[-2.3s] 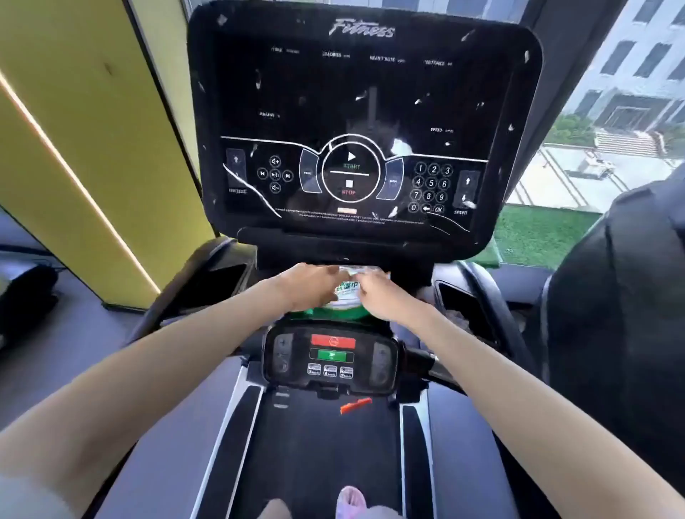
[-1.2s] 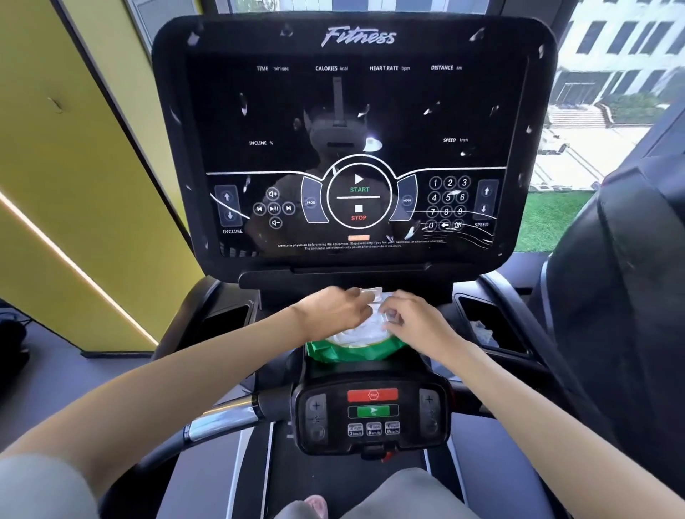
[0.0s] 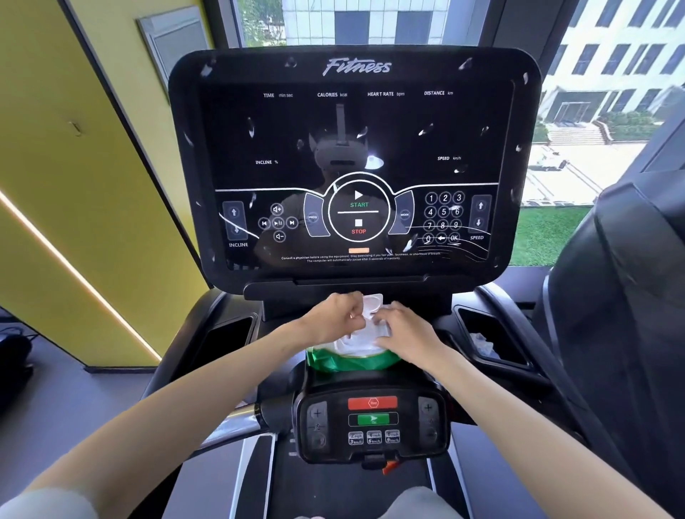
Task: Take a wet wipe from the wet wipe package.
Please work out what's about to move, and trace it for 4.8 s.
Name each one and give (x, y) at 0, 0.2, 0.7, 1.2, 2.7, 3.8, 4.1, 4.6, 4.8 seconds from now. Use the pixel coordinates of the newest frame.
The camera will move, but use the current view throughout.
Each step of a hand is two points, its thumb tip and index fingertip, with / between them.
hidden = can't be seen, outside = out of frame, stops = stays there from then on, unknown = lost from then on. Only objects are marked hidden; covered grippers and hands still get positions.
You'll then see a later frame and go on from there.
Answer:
green and white wet wipe package: (354, 345) (355, 345) (360, 352) (360, 352) (360, 352) (358, 340) (368, 345) stops
white wet wipe: (364, 324) (359, 319) (361, 326) (366, 324) (371, 324) (331, 329) (437, 362) (425, 360) (433, 359)
left hand: (356, 320)/(354, 317) (338, 304)/(337, 305) (357, 317)/(357, 312) (353, 306)/(348, 310) (325, 309)/(333, 311) (318, 336)/(333, 310) (332, 338)/(349, 339) (340, 345)/(360, 350) (357, 346)/(377, 337)
right hand: (376, 339)/(374, 321) (370, 343)/(379, 334) (365, 315)/(369, 314) (372, 332)/(373, 320) (422, 324)/(406, 318) (387, 319)/(384, 318) (389, 305)/(387, 314) (379, 296)/(377, 305) (378, 293)/(380, 304)

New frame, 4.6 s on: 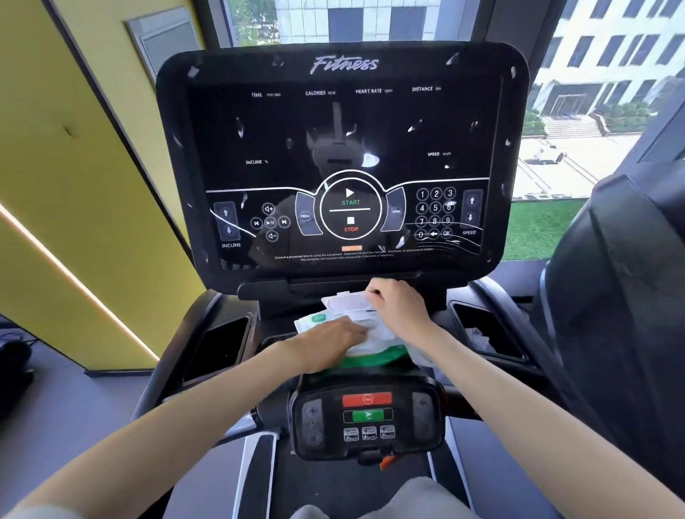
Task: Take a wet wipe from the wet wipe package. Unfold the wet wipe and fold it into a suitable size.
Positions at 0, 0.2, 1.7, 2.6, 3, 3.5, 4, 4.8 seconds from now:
white wet wipe: (420, 355) (427, 354) (406, 328) (353, 269) (338, 261) (345, 254) (332, 258) (322, 225)
left hand: (335, 343)/(355, 346) (352, 343)/(372, 334) (398, 337)/(390, 326) (340, 254)/(346, 244) (330, 266)/(341, 237) (321, 244)/(337, 232) (307, 236)/(311, 219) (269, 184)/(279, 203)
right hand: (373, 293)/(371, 302) (372, 290)/(374, 301) (386, 259)/(375, 270) (392, 225)/(363, 239) (393, 220)/(377, 215) (428, 216)/(393, 215) (370, 246)/(371, 219) (362, 196)/(357, 200)

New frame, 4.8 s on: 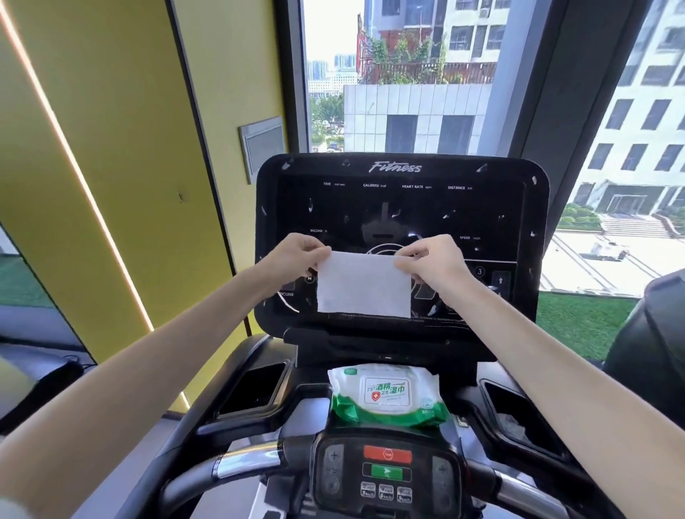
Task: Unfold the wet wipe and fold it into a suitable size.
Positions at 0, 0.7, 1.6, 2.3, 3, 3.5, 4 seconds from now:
white wet wipe: (364, 284) (361, 294) (327, 298) (259, 272) (257, 260) (269, 245) (264, 240)
left hand: (328, 247)/(333, 262) (322, 262)/(341, 290) (298, 287)/(313, 290) (259, 255)/(266, 257) (262, 238)/(280, 249) (271, 236)/(274, 231) (267, 222)/(282, 226)
right hand: (399, 264)/(395, 266) (376, 254)/(367, 262) (345, 284)/(330, 278) (273, 266)/(269, 264) (267, 248)/(258, 242) (276, 228)/(266, 227) (270, 225)/(262, 222)

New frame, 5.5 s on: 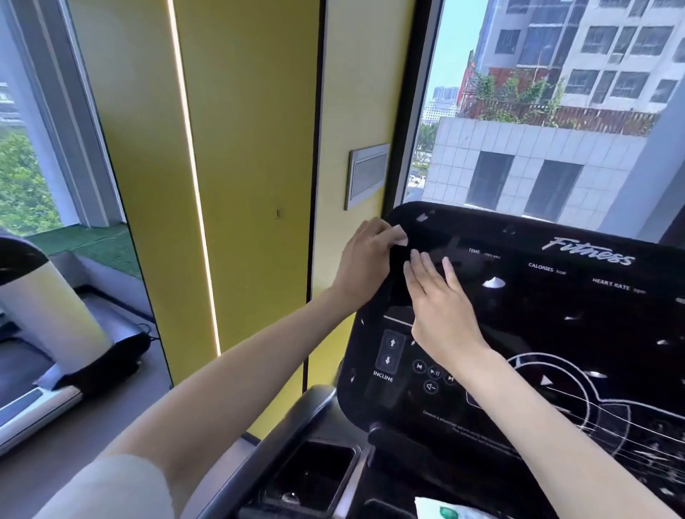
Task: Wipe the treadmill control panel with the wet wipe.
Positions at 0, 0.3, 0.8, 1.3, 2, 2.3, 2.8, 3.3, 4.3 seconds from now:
white wet wipe: (398, 235) (402, 221) (388, 273) (386, 300) (387, 298) (389, 280) (377, 326) (377, 337) (373, 316)
left hand: (390, 243)/(399, 243) (393, 226)/(401, 222) (373, 275)/(386, 276) (373, 298)/(385, 305) (374, 300)/(387, 302) (377, 283)/(390, 283) (362, 325)/(376, 330) (359, 335)/(373, 339) (366, 320)/(374, 318)
right hand: (428, 315)/(416, 266) (426, 312)/(417, 267) (427, 309)/(416, 266) (429, 310)/(416, 265) (431, 329)/(416, 268) (425, 353)/(409, 300) (428, 348)/(410, 298) (435, 353)/(413, 304) (413, 432)/(396, 370)

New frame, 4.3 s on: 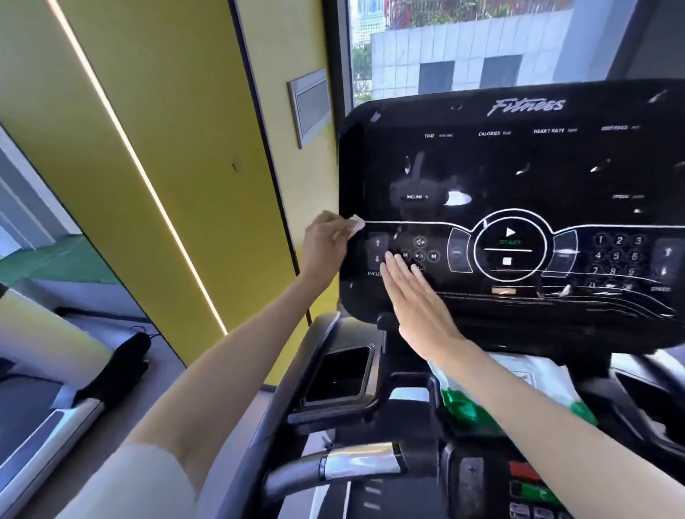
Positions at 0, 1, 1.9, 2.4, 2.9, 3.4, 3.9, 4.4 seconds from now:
white wet wipe: (354, 224) (357, 284) (365, 287) (347, 231) (351, 210) (378, 105) (369, 102) (385, 95)
left hand: (349, 229)/(356, 226) (343, 295)/(354, 287) (350, 301)/(359, 290) (343, 241)/(346, 236) (348, 217)/(348, 212) (378, 109)/(378, 113) (367, 111)/(381, 113) (380, 104)/(384, 103)
right hand: (412, 306)/(386, 262) (416, 314)/(395, 273) (414, 309)/(396, 271) (399, 304)/(392, 265) (418, 300)/(400, 262) (477, 192)/(458, 144) stops

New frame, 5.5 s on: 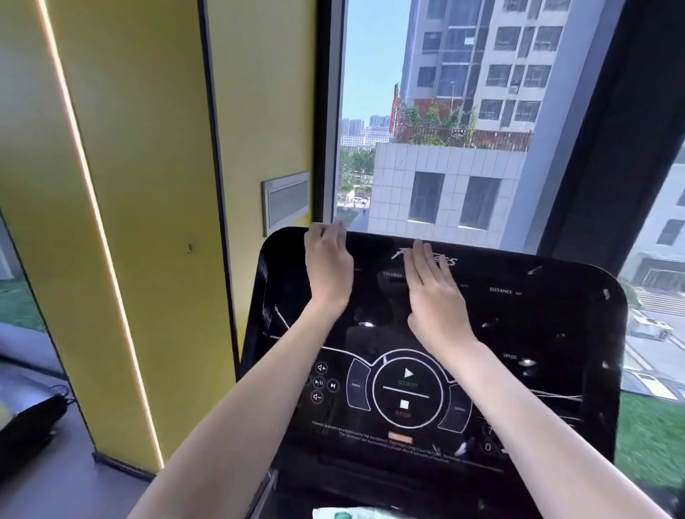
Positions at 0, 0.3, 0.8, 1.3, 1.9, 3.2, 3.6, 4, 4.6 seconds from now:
white wet wipe: (341, 224) (346, 221) (400, 239) (369, 228) (400, 230) (466, 237) (514, 255) (510, 242) (560, 260)
left hand: (336, 238)/(341, 227) (338, 241)/(345, 226) (387, 252)/(393, 243) (372, 240)/(374, 237) (399, 246)/(402, 238) (465, 248)/(465, 238) (503, 262)/(506, 255) (510, 249)/(511, 237) (555, 268)/(551, 261)
right hand: (429, 309)/(412, 252) (430, 310)/(412, 255) (432, 303)/(416, 246) (484, 316)/(470, 257) (489, 324)/(468, 265) (526, 328)/(507, 269) (586, 345)/(578, 276) (588, 342)/(568, 281) (585, 349)/(566, 288)

